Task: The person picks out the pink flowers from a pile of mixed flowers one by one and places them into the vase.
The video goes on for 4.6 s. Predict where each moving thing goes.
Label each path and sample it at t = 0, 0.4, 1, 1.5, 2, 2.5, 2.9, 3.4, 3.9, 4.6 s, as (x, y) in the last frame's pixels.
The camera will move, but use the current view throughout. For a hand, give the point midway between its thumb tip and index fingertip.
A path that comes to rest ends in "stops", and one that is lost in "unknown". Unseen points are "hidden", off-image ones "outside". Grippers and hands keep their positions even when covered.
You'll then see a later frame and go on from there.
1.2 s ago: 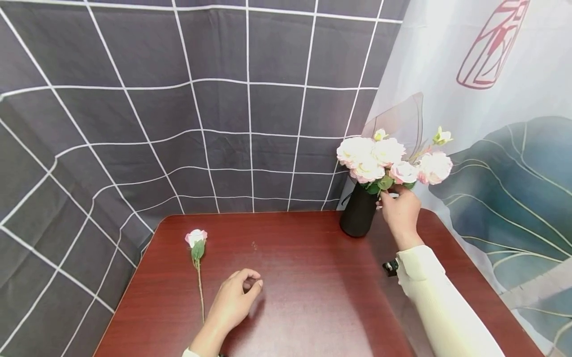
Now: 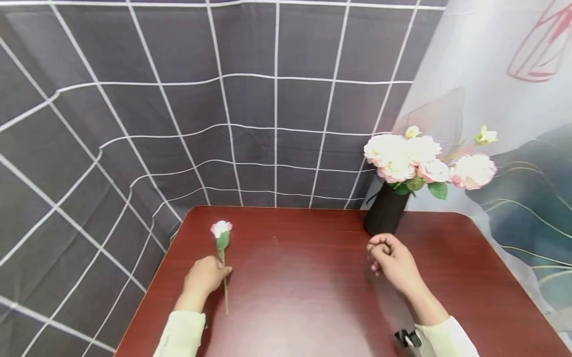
pale pink rose with green stem: (223, 244) (243, 237) (295, 234) (322, 244) (331, 246) (375, 221) (476, 159) (459, 167) (424, 182) (410, 188)
left hand: (229, 275) (241, 272) (293, 275) (314, 284) (320, 288) (323, 291) (316, 295) (309, 292) stops
right hand: (373, 248) (334, 286) (315, 257) (323, 254) (328, 260) (373, 230) (469, 169) (459, 167) (428, 184) (413, 200)

